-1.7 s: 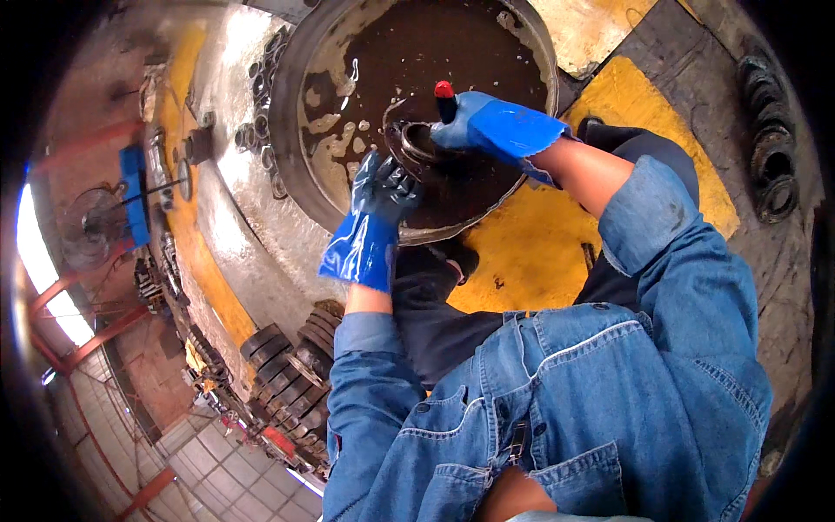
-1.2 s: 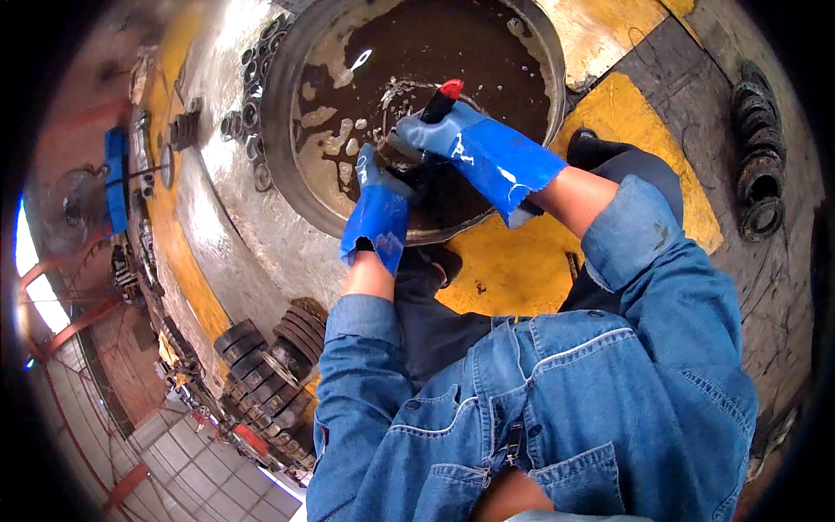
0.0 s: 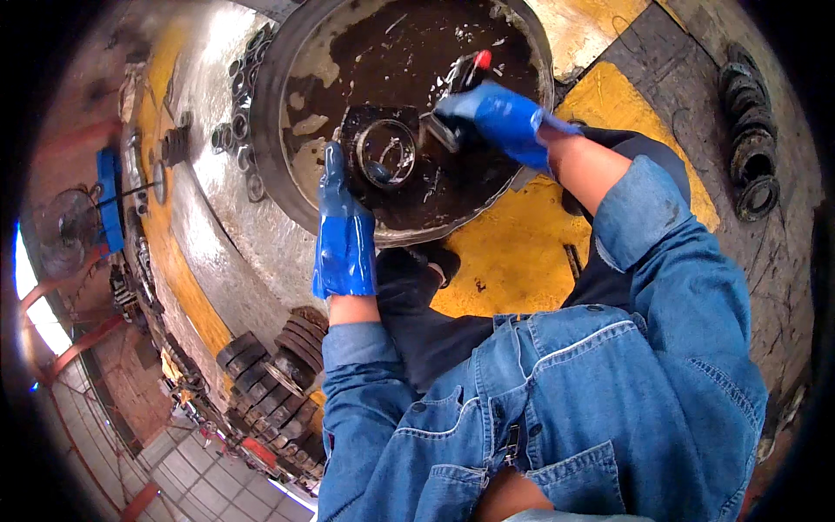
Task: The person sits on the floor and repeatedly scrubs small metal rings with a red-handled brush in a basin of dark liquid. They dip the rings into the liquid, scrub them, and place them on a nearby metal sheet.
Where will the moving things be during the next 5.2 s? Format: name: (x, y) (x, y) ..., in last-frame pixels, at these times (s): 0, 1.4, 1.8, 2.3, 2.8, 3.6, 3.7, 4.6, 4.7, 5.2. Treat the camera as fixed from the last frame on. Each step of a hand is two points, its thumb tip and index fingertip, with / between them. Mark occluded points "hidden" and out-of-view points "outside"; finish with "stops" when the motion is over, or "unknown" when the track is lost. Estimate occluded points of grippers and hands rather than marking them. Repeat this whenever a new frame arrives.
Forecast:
black brush with red-tipped handle: (454, 99) (428, 87) (415, 79) (403, 82) (429, 83) (438, 128) (429, 130) (443, 101) (451, 104) (482, 122)
metal ring with square flange: (384, 151) (378, 153) (363, 163) (389, 165) (395, 164) (376, 173) (372, 172) (369, 175) (370, 179) hidden
left hand: (329, 144)/(351, 131) (327, 146)/(349, 132) (314, 156)/(334, 142) (330, 149)/(357, 138) (331, 151)/(368, 141) (332, 159)/(357, 149) (329, 161)/(354, 151) (315, 163)/(335, 153) (316, 168)/(338, 159) unknown
right hand: (433, 105)/(433, 118) (428, 87)/(411, 95) (388, 88)/(399, 92) (380, 95)/(381, 92) (412, 94)/(426, 97) (423, 150)/(428, 148) (416, 152)/(421, 151) (431, 115)/(450, 108) (442, 112)/(455, 101) (477, 126)/(483, 115)

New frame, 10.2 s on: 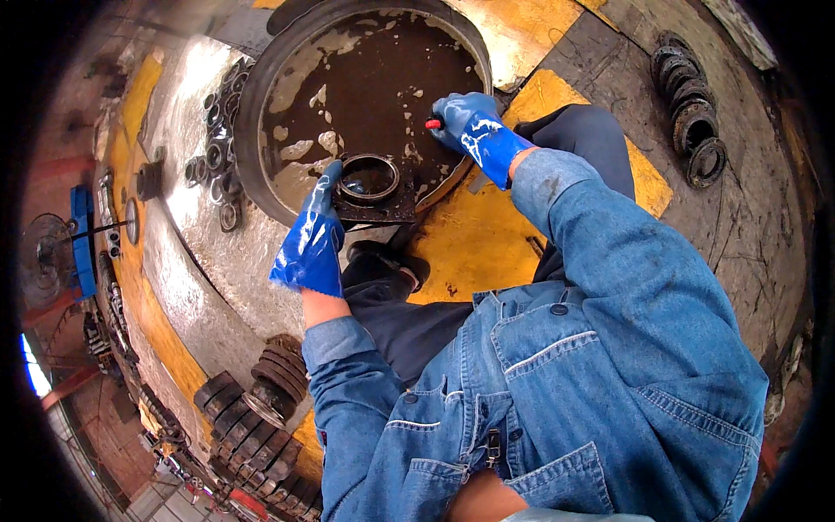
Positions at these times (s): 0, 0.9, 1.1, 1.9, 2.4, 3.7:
black brush with red-tipped handle: (436, 125) (445, 126) (441, 128) (416, 71) (463, 28) (449, 24)
metal ring with square flange: hidden (329, 154) (181, 114) hidden hidden hidden
right hand: (436, 130)/(441, 118) (443, 132)/(447, 118) (438, 132)/(440, 122) (402, 73)/(406, 71) (453, 39)/(455, 49) (438, 21)/(438, 32)

